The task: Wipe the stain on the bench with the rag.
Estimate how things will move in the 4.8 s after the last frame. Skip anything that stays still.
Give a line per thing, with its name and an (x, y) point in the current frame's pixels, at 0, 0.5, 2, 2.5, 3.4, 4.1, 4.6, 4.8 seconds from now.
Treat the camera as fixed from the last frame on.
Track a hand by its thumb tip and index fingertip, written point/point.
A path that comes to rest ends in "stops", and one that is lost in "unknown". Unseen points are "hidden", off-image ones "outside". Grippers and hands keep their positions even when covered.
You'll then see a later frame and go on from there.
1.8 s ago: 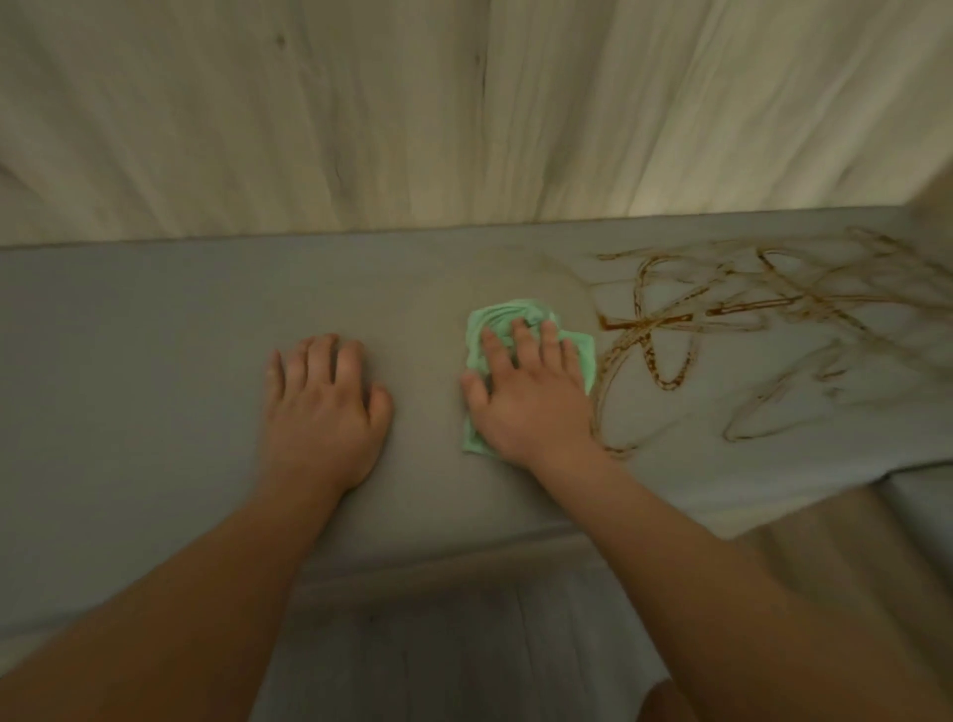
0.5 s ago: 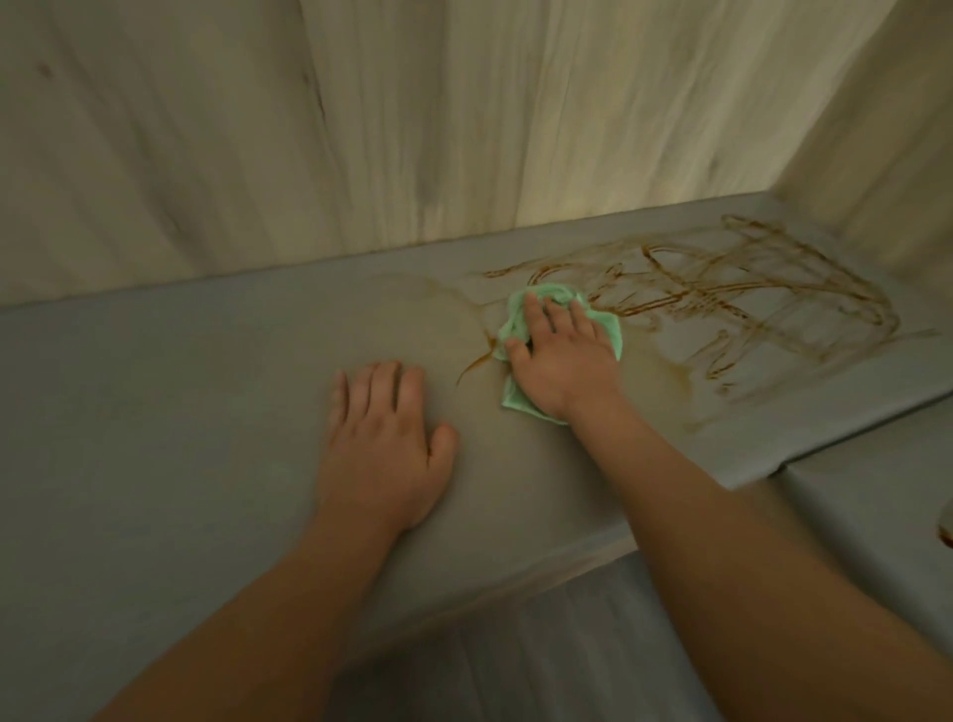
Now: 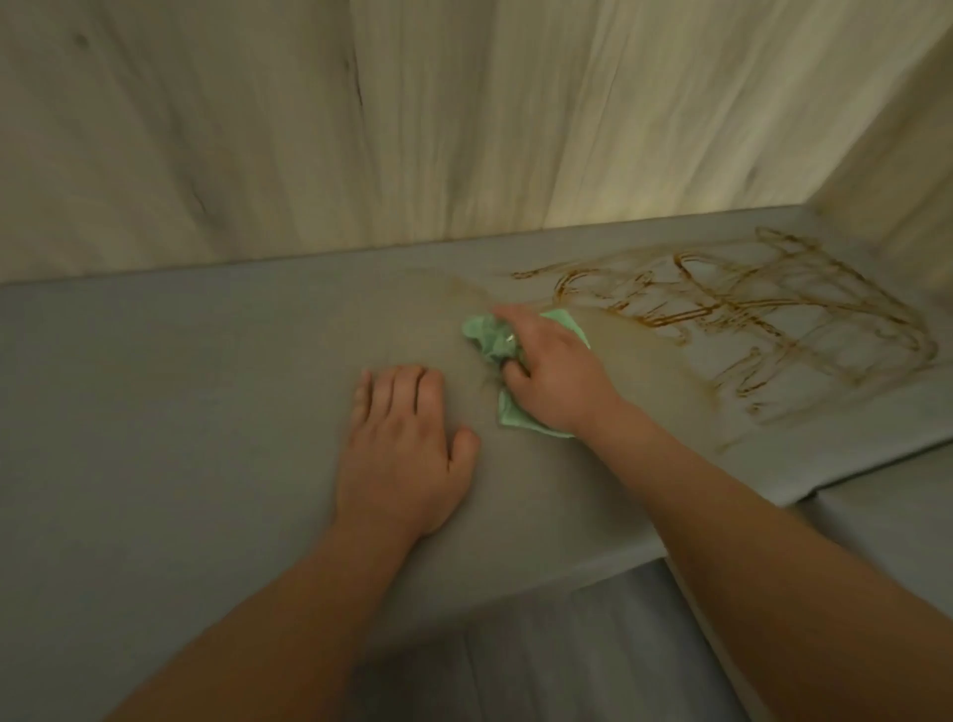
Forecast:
green rag: (527, 362) (504, 361) (628, 436) (754, 378) (591, 270) (708, 402) (803, 380) (801, 376)
left hand: (458, 431)/(429, 393) (457, 431)/(427, 390) (456, 439)/(421, 418) (597, 448)/(586, 414) (590, 452)/(584, 408) (603, 448)/(578, 423) (677, 417)/(661, 346) (677, 414)/(671, 327)
right hand: (507, 367)/(497, 324) (476, 365)/(483, 320) (604, 446)/(596, 393) (710, 358)/(732, 331) (567, 262)/(567, 242) (695, 404)/(691, 375) (764, 369)/(801, 352) (763, 365)/(802, 351)

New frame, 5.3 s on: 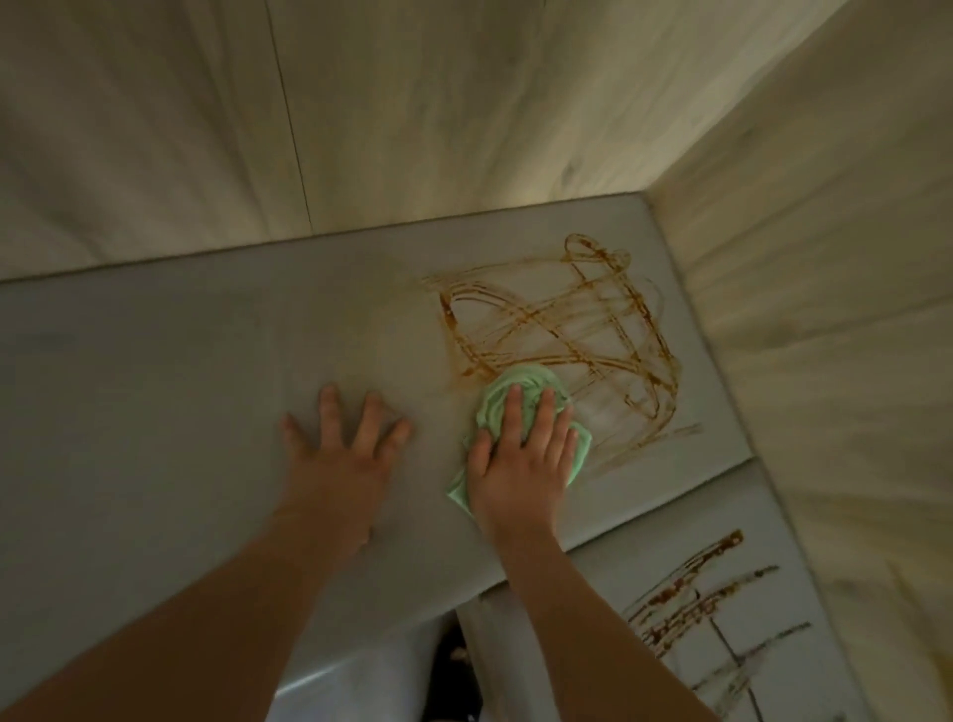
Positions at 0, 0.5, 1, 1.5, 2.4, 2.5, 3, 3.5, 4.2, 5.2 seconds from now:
green rag: (520, 429) (441, 286) (427, 288) (506, 305) (667, 408) (674, 390) (573, 348) (559, 294) (562, 261) (429, 319)
left hand: (370, 521)/(402, 409) (343, 552)/(382, 430) (378, 485)/(412, 404) (434, 445)/(398, 395) (505, 410)/(481, 309) (505, 412)/(482, 311) (503, 415)/(477, 314) (507, 414)/(478, 315) (506, 413)/(478, 312) (280, 428)/(276, 411)
right hand: (484, 430)/(519, 390) (395, 298)/(411, 255) (381, 302)/(397, 258) (478, 323)/(487, 283) (631, 409)/(662, 380) (641, 374)/(680, 358) (558, 368)/(571, 318) (539, 315)/(552, 268) (534, 276)/(549, 230) (370, 335)/(410, 291)

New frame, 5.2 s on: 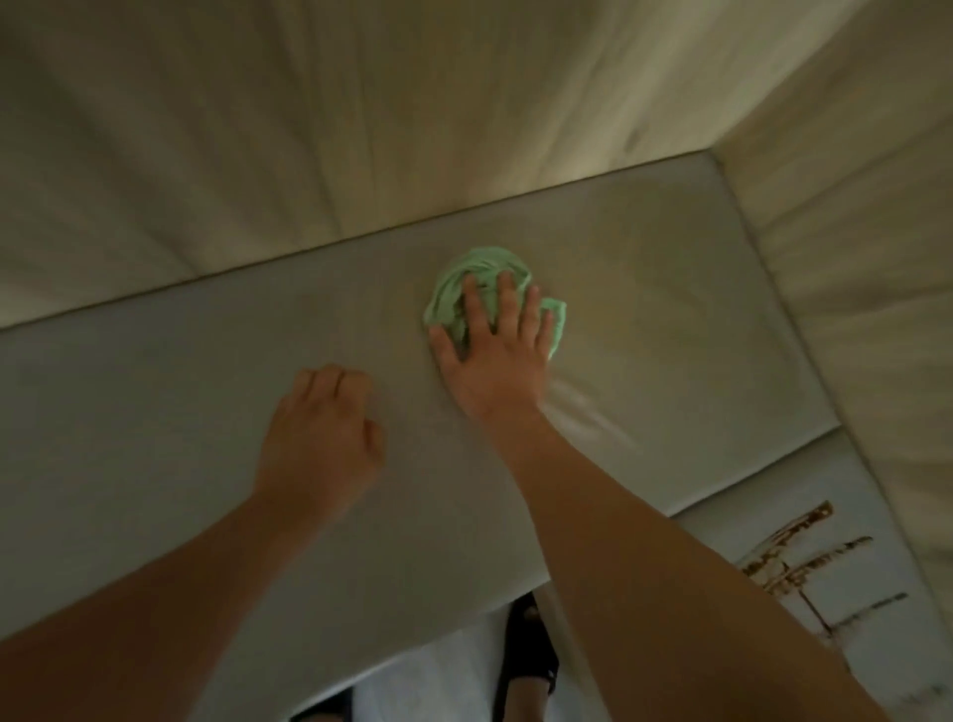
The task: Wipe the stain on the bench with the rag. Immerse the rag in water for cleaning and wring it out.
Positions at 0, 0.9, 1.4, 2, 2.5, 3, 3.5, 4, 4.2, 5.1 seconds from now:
green rag: (491, 308) outside hidden hidden hidden hidden hidden hidden hidden hidden
left hand: (363, 427)/(354, 408) outside unknown
right hand: (435, 329)/(469, 281) (99, 719)/outside unknown

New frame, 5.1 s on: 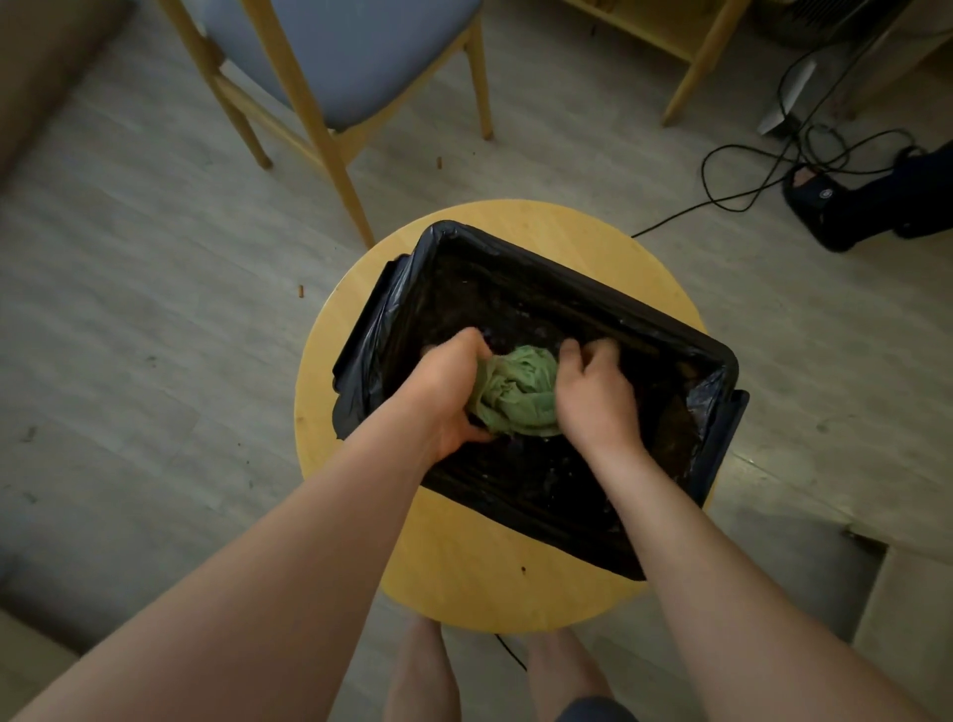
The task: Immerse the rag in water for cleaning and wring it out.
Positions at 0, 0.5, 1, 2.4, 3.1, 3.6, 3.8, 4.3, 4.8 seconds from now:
green rag: (515, 392) (510, 373) (504, 381) (521, 401) (515, 366) (528, 376) (523, 375) (523, 394) (511, 401)
left hand: (490, 361)/(503, 358) (511, 348)/(531, 375) (511, 364)/(531, 367) (512, 360)/(542, 379) (515, 380)/(542, 381) (470, 341)/(470, 347) (469, 369)/(487, 342) (470, 380)/(472, 358) (485, 377)/(506, 370)
right hand: (571, 340)/(578, 352) (497, 366)/(492, 410) (526, 339)/(513, 387) (552, 355)/(554, 354) (520, 361)/(513, 391) (580, 352)/(562, 364) (567, 363)/(553, 367) (579, 352)/(558, 367) (541, 357)/(544, 353)

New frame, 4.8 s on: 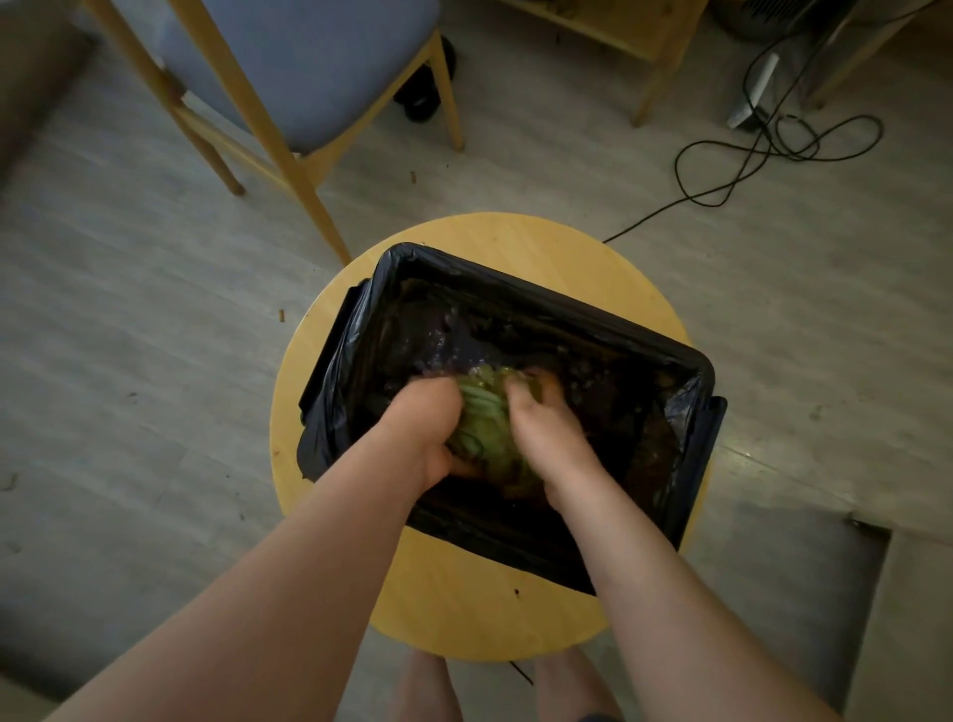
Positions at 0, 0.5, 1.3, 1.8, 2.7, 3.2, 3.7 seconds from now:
green rag: (487, 421) (484, 399) (476, 392) (472, 386) (477, 411) (509, 411) (484, 396)
left hand: (457, 399)/(480, 389) (488, 400)/(509, 415) (470, 385)/(492, 383) (466, 396)/(493, 415) (471, 390)/(471, 399) (474, 378)/(449, 369) (483, 385)/(482, 403)
right hand: (513, 374)/(519, 369) (480, 368)/(479, 423) (503, 368)/(486, 390) (463, 387)/(470, 421) (466, 394)/(477, 442) (559, 369)/(585, 372) (473, 380)/(461, 434)

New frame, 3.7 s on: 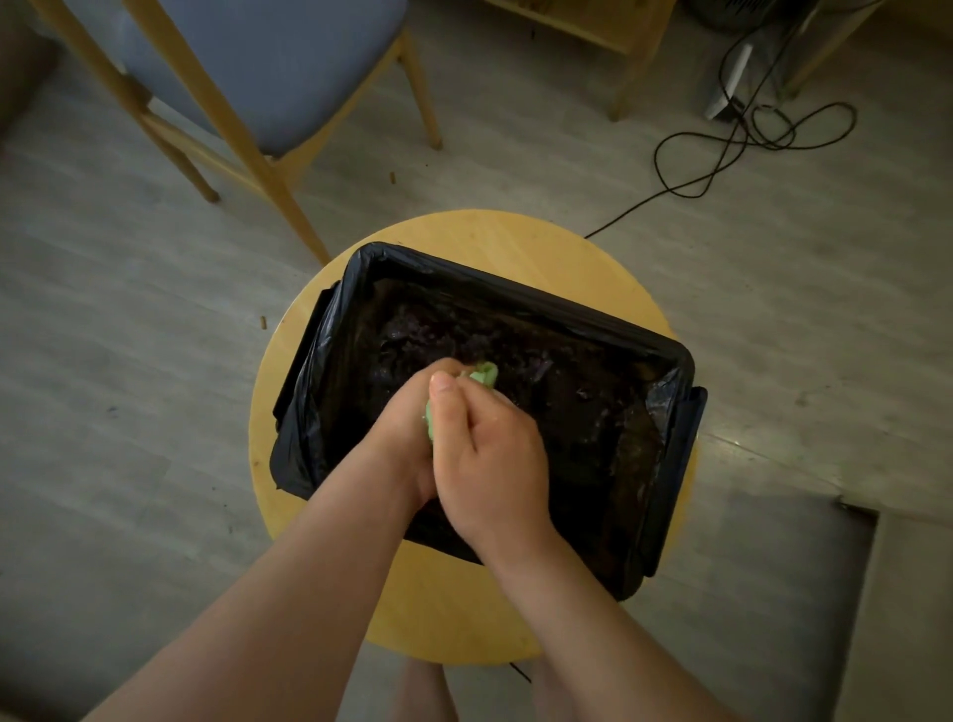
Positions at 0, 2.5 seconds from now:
green rag: (462, 396) (480, 418)
left hand: (462, 385)/(460, 403) (464, 385)/(477, 390)
right hand: (448, 380)/(439, 436) (529, 360)/(518, 378)

